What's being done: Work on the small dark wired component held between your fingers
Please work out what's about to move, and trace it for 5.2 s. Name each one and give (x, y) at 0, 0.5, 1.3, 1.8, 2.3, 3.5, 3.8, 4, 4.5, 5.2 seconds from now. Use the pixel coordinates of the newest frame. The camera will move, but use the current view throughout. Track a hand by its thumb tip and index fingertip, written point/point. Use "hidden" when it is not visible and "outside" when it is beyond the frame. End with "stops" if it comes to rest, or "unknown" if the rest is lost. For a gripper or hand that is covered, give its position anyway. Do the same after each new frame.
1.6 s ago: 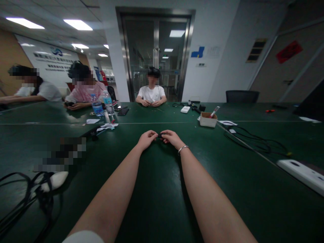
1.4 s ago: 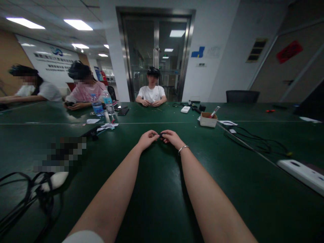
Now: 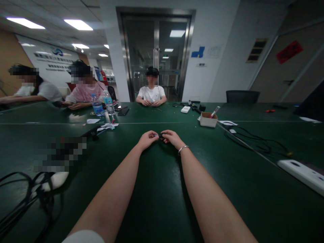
left hand: (159, 137)/(158, 136) (159, 134)/(158, 137) stops

